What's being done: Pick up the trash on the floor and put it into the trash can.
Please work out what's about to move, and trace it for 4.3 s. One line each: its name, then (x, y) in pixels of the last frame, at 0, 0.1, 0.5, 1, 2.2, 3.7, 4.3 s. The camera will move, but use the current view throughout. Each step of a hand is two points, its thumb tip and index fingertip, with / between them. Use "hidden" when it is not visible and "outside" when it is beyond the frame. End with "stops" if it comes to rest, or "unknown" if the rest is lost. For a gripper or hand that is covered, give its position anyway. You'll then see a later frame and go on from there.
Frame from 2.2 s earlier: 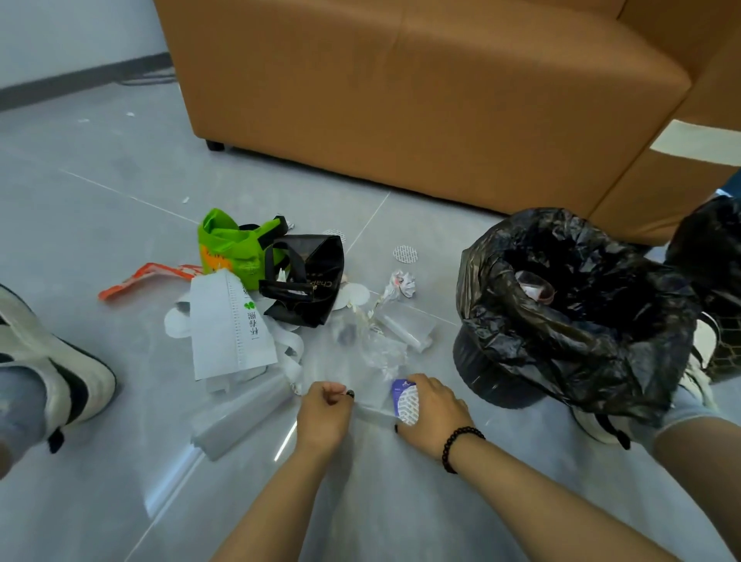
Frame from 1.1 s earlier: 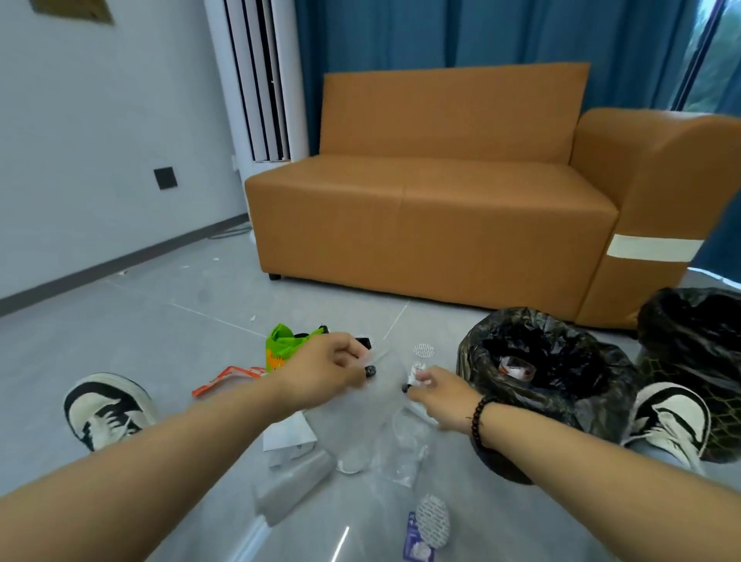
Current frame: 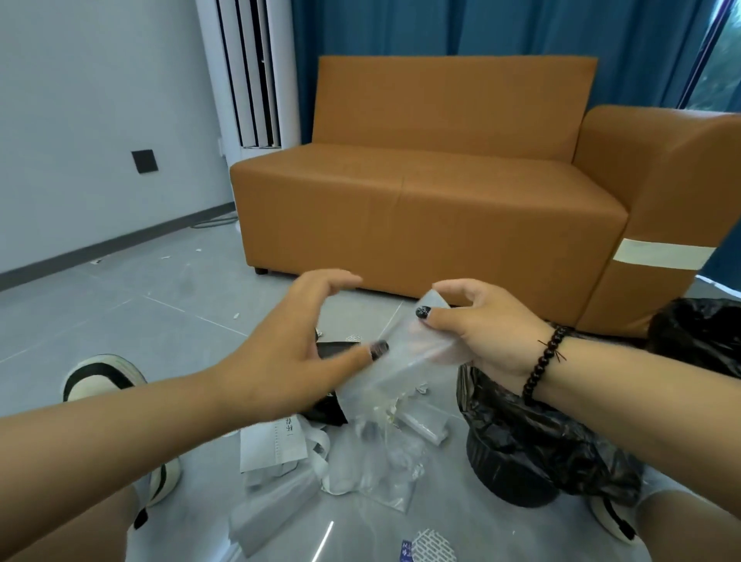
clear plastic zip bag: (399, 362) (405, 364) (395, 364) (388, 414) (405, 406) (404, 397) (399, 394)
left hand: (382, 347)/(368, 278) (401, 401)/(396, 308) (372, 342)/(391, 336) (353, 345)/(373, 333) (352, 331)/(377, 324) (359, 344)/(364, 336) (355, 342)/(365, 331)
right hand: (415, 315)/(420, 289) (423, 319)/(430, 291) (421, 315)/(422, 301) (422, 363)/(403, 320) (452, 338)/(429, 328) (441, 348)/(435, 334) (442, 349)/(433, 341)

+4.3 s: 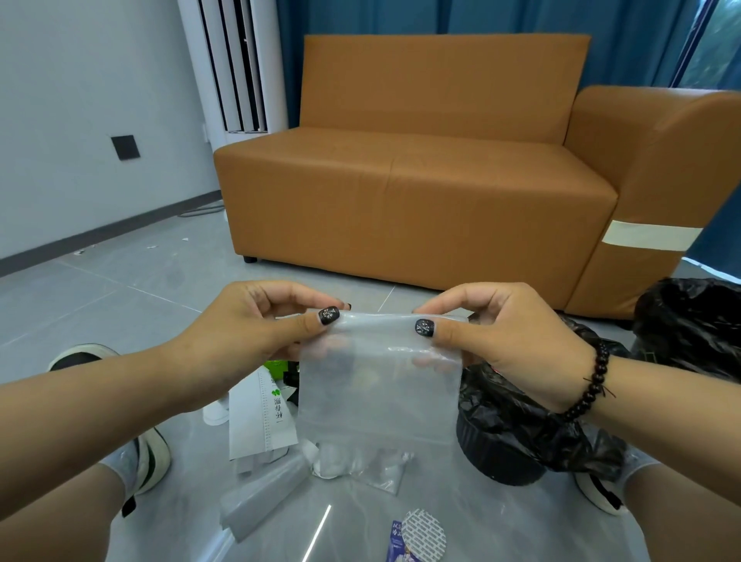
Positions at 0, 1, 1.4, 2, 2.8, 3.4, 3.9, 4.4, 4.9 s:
clear plastic zip bag: (380, 377) (380, 377) (377, 366) (380, 352) (381, 338) (452, 319) (572, 316) (521, 344) hidden
black trash can with black liner: (533, 426) (533, 426) (533, 426) (533, 426) (533, 426) (533, 426) (555, 380) (553, 390) (559, 394)
left hand: (334, 325)/(345, 314) (340, 327)/(345, 328) (337, 337)/(344, 317) (335, 344)/(339, 331) (338, 347)/(340, 332) (431, 334)/(432, 328) (485, 348)/(450, 322) (501, 366)/(480, 349) (494, 364)/(463, 345)
right hand: (423, 330)/(415, 322) (425, 335)/(421, 324) (421, 342)/(416, 312) (423, 339)/(418, 319) (421, 345)/(417, 319) (477, 307)/(473, 288) (594, 295)/(610, 280) (528, 321)/(530, 314) (513, 358)/(514, 371)

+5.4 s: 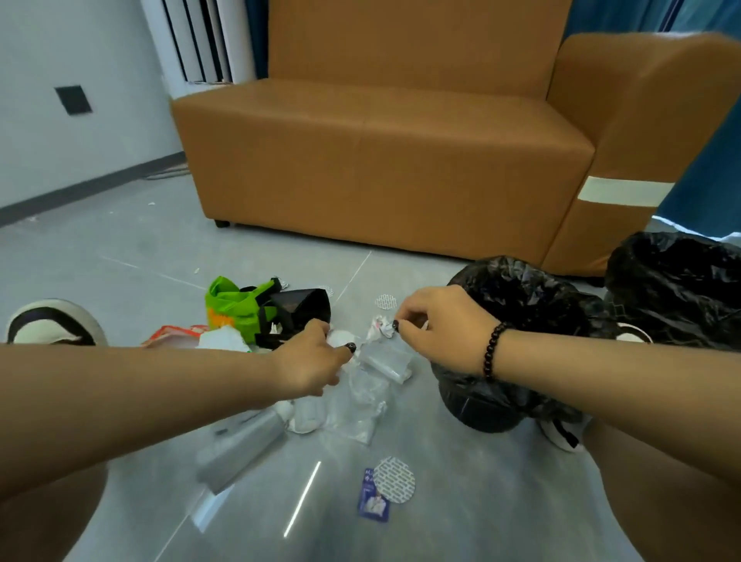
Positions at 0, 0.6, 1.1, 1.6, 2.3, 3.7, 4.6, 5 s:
small purple packet: (373, 498) (373, 498) (383, 500) (390, 474) (416, 409) (501, 329) stops
round printed seal liners: (394, 480) (393, 481) (398, 469) (422, 401) (498, 304) hidden hidden hidden
white tote bag with green logo: (223, 341) (223, 341) (223, 341) (223, 341) (223, 341) (223, 341) (156, 357) (149, 345)
left hand: (355, 341)/(329, 322) (250, 454)/(241, 409) (376, 473)/(369, 424) (397, 497)/(387, 448) (408, 404)/(406, 408) (360, 378)/(362, 372) (225, 381)/(225, 387) (244, 328)/(245, 331)
right hand: (398, 317)/(398, 329) (383, 457)/(383, 439) (387, 478)/(388, 464) (417, 388)/(409, 384) (495, 291)/(500, 282) (516, 292)/(512, 295) (307, 362)/(299, 365) (316, 326)/(311, 329)

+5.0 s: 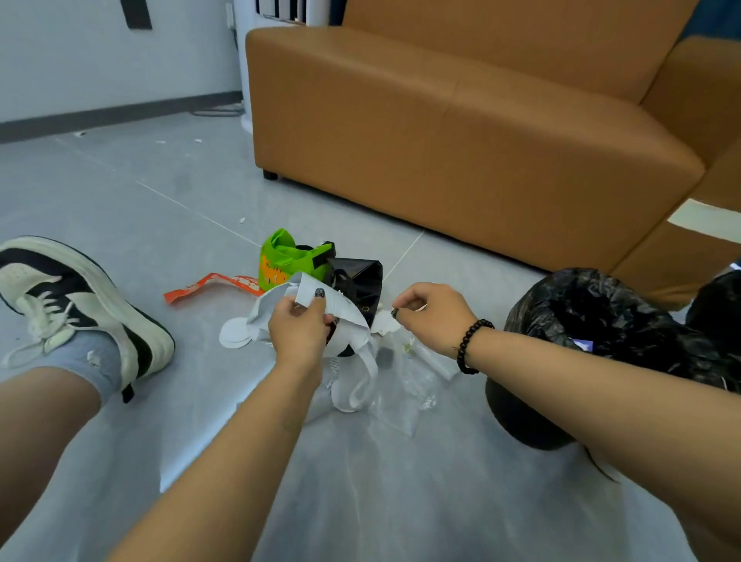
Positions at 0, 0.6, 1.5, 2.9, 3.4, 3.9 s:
white tote bag with green logo: (322, 313) (520, 249) (527, 307) (497, 305) (499, 326) (496, 310)
left hand: (318, 295)/(321, 298) (515, 306)/(503, 310) (565, 238)/(524, 135) (523, 252)/(483, 199) (512, 243)/(517, 249) (508, 279)/(504, 243)
right hand: (398, 308)/(392, 310) (525, 223)/(512, 247) (545, 276)/(502, 224) (490, 340)/(487, 276) (540, 282)/(522, 214) (566, 234)/(586, 229)

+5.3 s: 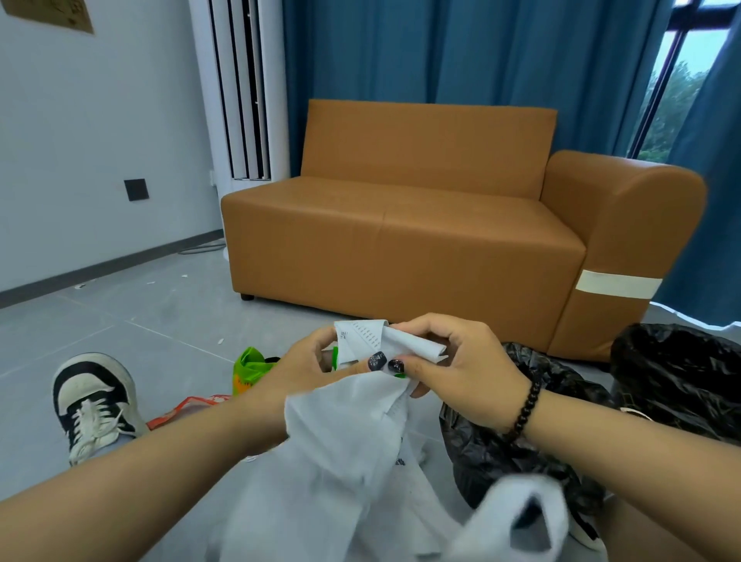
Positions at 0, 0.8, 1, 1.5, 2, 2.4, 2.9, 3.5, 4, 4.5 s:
white tote bag with green logo: (361, 400) (371, 381) (363, 392) (375, 394) (377, 379) (381, 377) (378, 371) (377, 355) (380, 343) (388, 360)
left hand: (391, 366)/(376, 339) (357, 368)/(394, 344) (361, 369)/(365, 346) (374, 386)/(378, 356) (379, 384)/(381, 339) (389, 390)/(383, 344) (363, 328)/(400, 347) (372, 354)/(375, 338) (366, 320)/(392, 348) (375, 386)/(378, 337)
right hand: (397, 357)/(387, 336) (408, 343)/(393, 344) (408, 373)/(380, 368) (397, 388)/(383, 329) (403, 364)/(390, 324) (403, 349)/(391, 326) (399, 358)/(389, 321) (398, 353)/(395, 326) (410, 346)/(400, 316) (398, 374)/(385, 329)

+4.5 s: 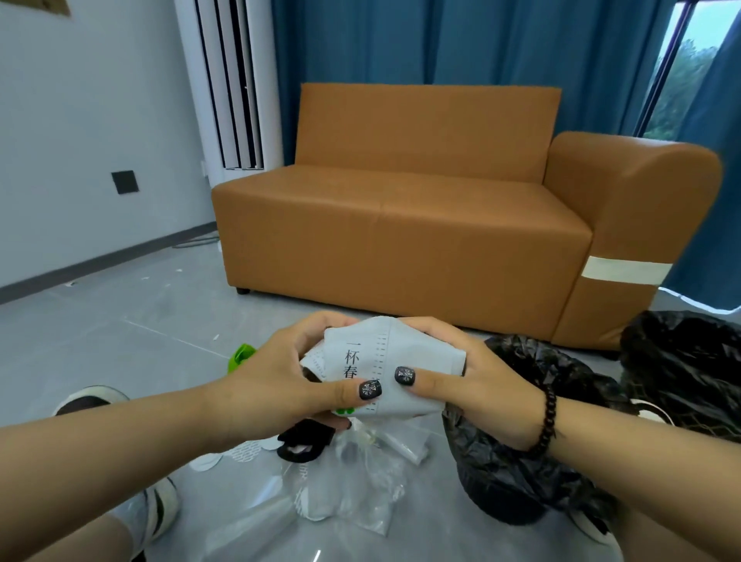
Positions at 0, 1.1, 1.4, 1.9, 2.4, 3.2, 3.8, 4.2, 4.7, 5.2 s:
white tote bag with green logo: (384, 365) (541, 335) (551, 380) (557, 414) (520, 444) (510, 429) hidden hidden hidden hidden
black trash can with black liner: (527, 446) (527, 446) (534, 430) (523, 434) (521, 435) (527, 422) (521, 427) stops
left hand: (370, 395)/(373, 338) (482, 399)/(495, 394) (539, 448)/(538, 433) (521, 456)/(527, 452) (515, 458)/(520, 452) (508, 447)/(511, 438) (438, 461)/(435, 410) (347, 508)/(331, 456) (362, 495)/(344, 463) (350, 476)/(350, 474)
right hand: (396, 382)/(381, 330) (551, 332)/(546, 314) (555, 368)/(537, 363) (554, 402)/(531, 395) (514, 436)/(506, 421) (503, 443)/(510, 423) (494, 399)/(497, 405) (423, 425)/(420, 433) (390, 480)/(390, 453) (378, 478)/(380, 454)

